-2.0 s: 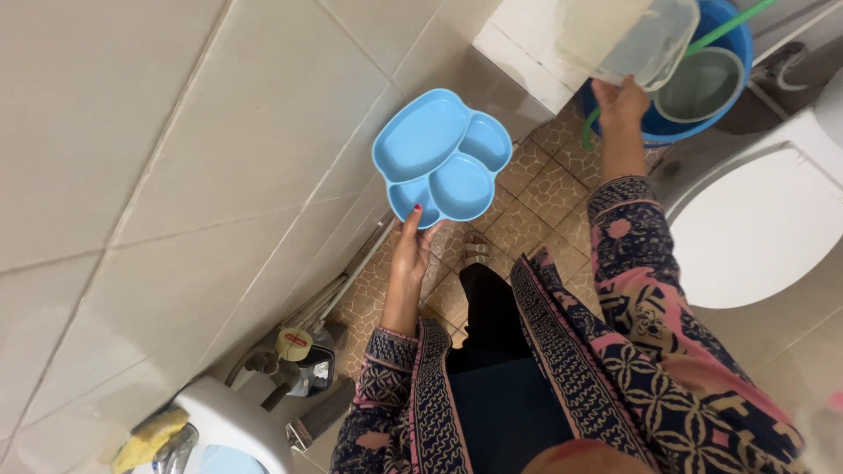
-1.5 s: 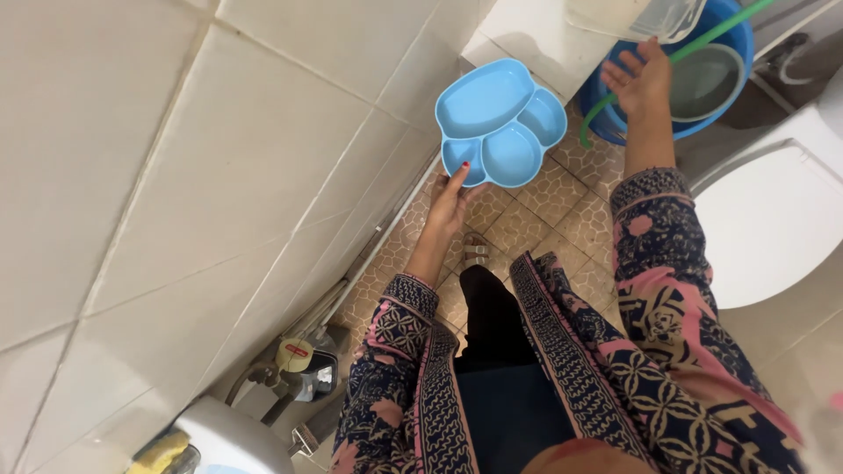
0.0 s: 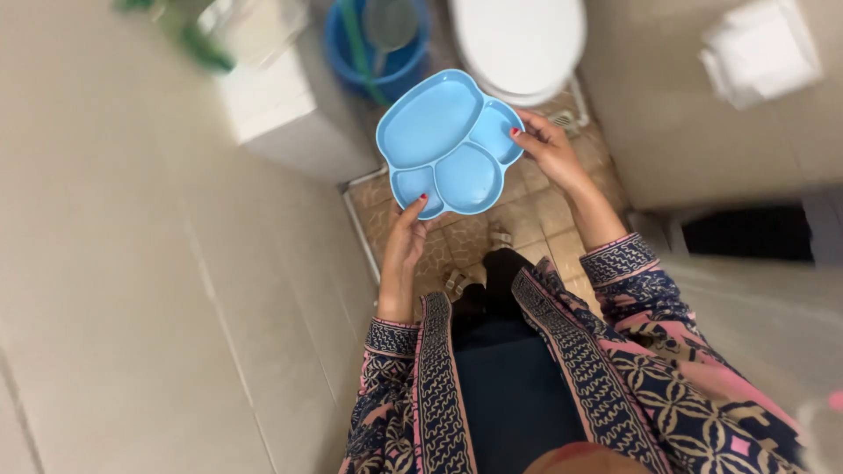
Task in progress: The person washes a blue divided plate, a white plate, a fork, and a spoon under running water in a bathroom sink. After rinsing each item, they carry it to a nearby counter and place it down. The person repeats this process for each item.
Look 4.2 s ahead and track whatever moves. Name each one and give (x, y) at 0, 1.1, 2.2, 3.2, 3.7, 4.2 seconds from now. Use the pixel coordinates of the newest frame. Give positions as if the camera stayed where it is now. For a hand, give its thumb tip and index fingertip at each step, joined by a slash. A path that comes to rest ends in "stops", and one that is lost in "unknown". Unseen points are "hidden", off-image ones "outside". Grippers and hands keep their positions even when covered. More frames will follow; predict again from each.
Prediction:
blue divided plate: (448, 142) outside outside outside outside outside
gray door: (757, 323) (835, 440) outside stops
left hand: (424, 192)/(413, 183) (797, 266)/(773, 240) outside outside outside outside
right hand: (511, 129)/(511, 107) (789, 351)/(813, 347) outside outside outside outside

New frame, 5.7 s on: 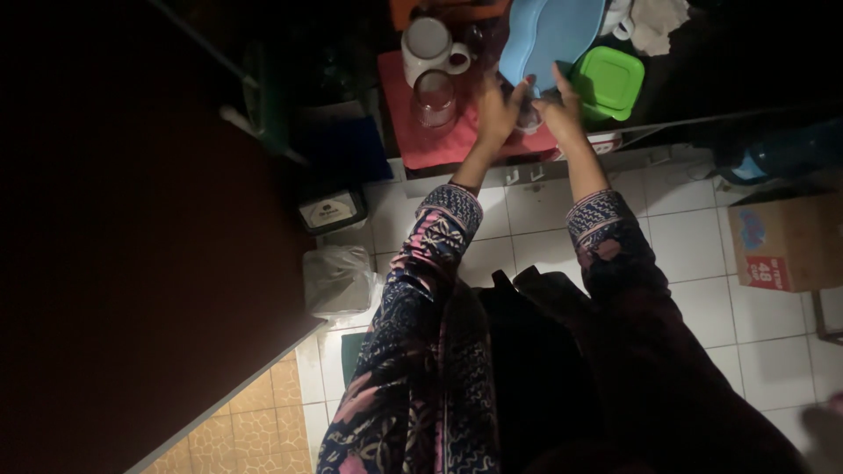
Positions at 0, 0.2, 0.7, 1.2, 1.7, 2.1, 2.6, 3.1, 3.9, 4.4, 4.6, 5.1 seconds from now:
blue divided plate: (551, 37) (555, 34) (562, 36) (493, 86) hidden hidden hidden hidden hidden hidden hidden hidden
left hand: (529, 80)/(501, 60) (532, 73)/(511, 53) (508, 86)/(495, 64) (347, 226)/(336, 212) outside outside outside outside outside outside outside outside
right hand: (535, 103)/(554, 62) (538, 101)/(554, 63) (541, 98)/(558, 62) (400, 204)/(398, 173) (187, 459)/(173, 457) outside outside outside outside outside outside outside

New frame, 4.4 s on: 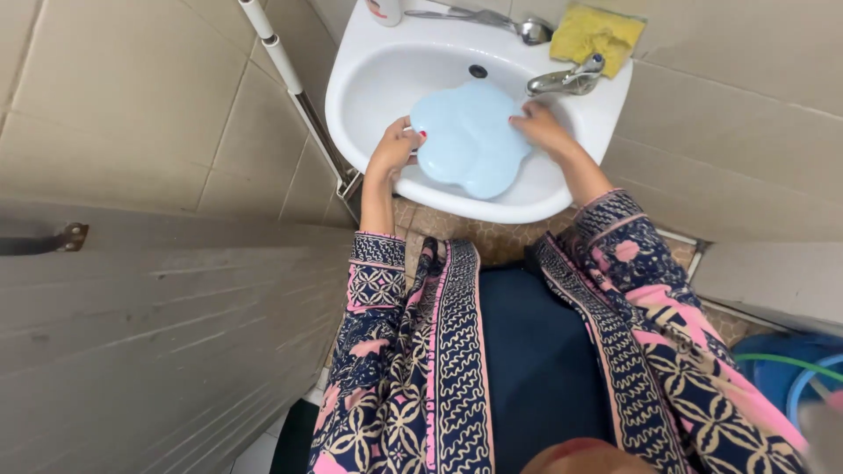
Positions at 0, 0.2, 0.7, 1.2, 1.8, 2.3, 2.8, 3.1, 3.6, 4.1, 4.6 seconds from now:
pale blue flower-shaped plate: (470, 138) (475, 137) (469, 133) (463, 126) (468, 129) (493, 139) (488, 133) (487, 119) (469, 110) (478, 124) (486, 142)
left hand: (425, 137)/(420, 121) (424, 142)/(412, 118) (521, 129)/(518, 96) (422, 106)/(414, 94) (472, 177)/(482, 149) (533, 150)/(539, 112) (508, 146)/(503, 98) (461, 140)/(434, 73) (426, 136)/(440, 116) (470, 166)/(498, 130) (519, 139)/(532, 105)
right hand: (508, 119)/(521, 111) (520, 118)/(518, 114) (525, 118)/(521, 114) (514, 106)/(512, 103) (507, 109)/(509, 102) (555, 130)/(557, 122) (541, 104)/(529, 105) (544, 95)/(534, 104) (528, 73)/(484, 77) (530, 94)/(521, 94) (548, 105)/(534, 107)

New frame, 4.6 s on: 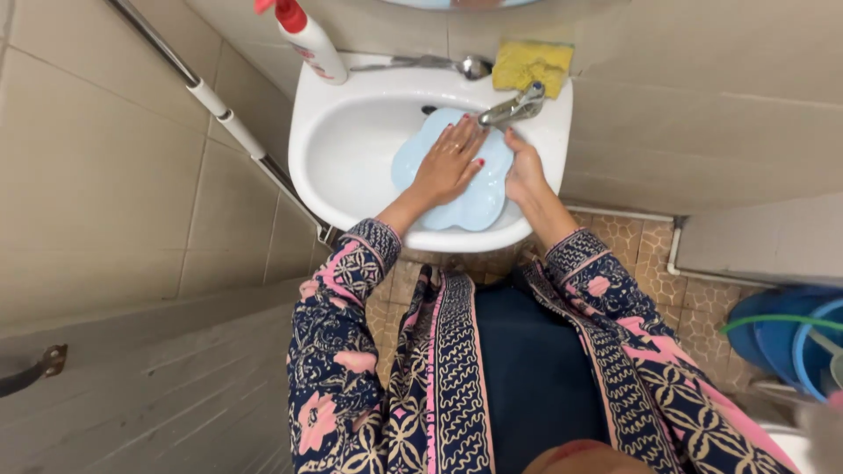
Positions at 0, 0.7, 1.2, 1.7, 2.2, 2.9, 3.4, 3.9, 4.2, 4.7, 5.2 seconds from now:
pale blue flower-shaped plate: (453, 169) (435, 154) (462, 168) (426, 148) (387, 118) (393, 149) (274, 432) outside outside outside outside
left hand: (484, 162)/(489, 128) (434, 178)/(440, 166) (504, 165)/(494, 126) (394, 126)/(381, 105) (323, 130)/(326, 132) (332, 179)/(291, 166) outside/(264, 473) outside outside outside outside
right hand: (505, 124)/(492, 128) (457, 118)/(443, 115) (501, 116)/(482, 119) (476, 128)/(473, 128) (471, 108)/(446, 87) (465, 134)/(457, 129) (337, 388)/(334, 386) outside outside outside outside

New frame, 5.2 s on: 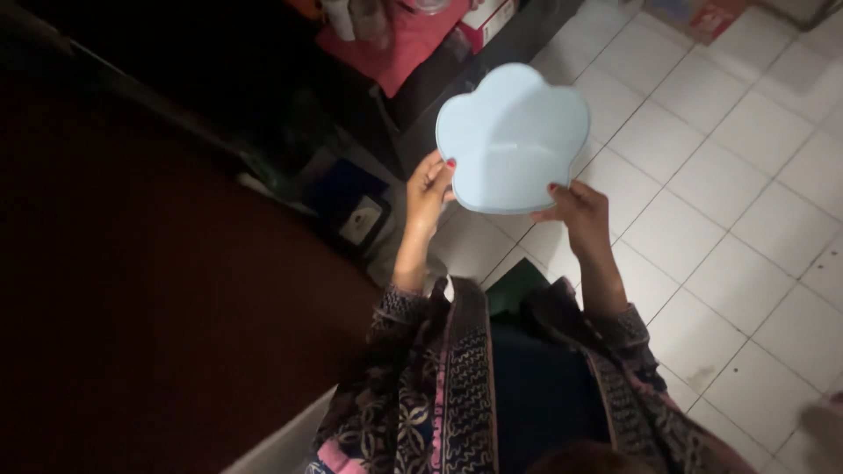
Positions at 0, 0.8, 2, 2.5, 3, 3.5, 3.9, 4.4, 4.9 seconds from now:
pale blue flower-shaped plate: (511, 140) (439, 27) outside outside outside outside outside outside hidden
left hand: (451, 163)/(445, 149) outside outside outside outside outside outside (408, 176)/(394, 173) outside
right hand: (554, 186)/(551, 182) outside outside outside outside outside outside (409, 151)/(395, 161) (433, 457)/(427, 473)

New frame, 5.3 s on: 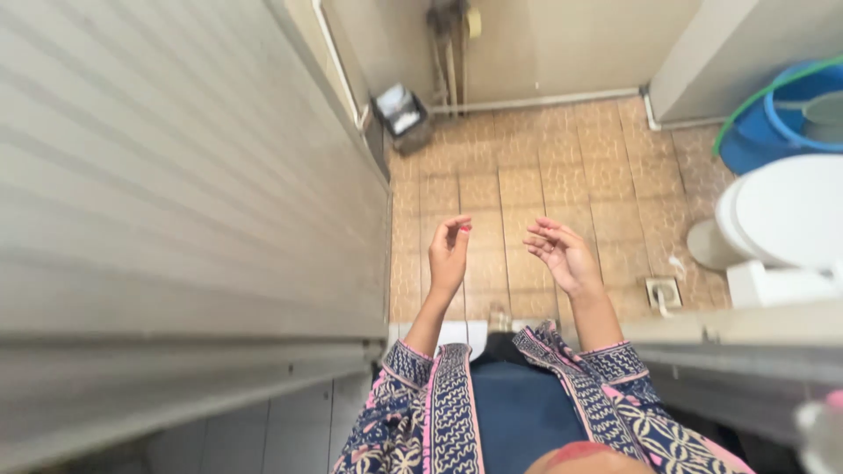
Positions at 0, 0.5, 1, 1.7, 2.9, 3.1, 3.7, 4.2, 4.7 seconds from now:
left hand: (464, 230)/(466, 218) (447, 78)/(446, 67) outside outside outside outside outside outside outside
right hand: (549, 231)/(540, 220) (497, 72)/(487, 66) outside outside outside outside outside outside outside

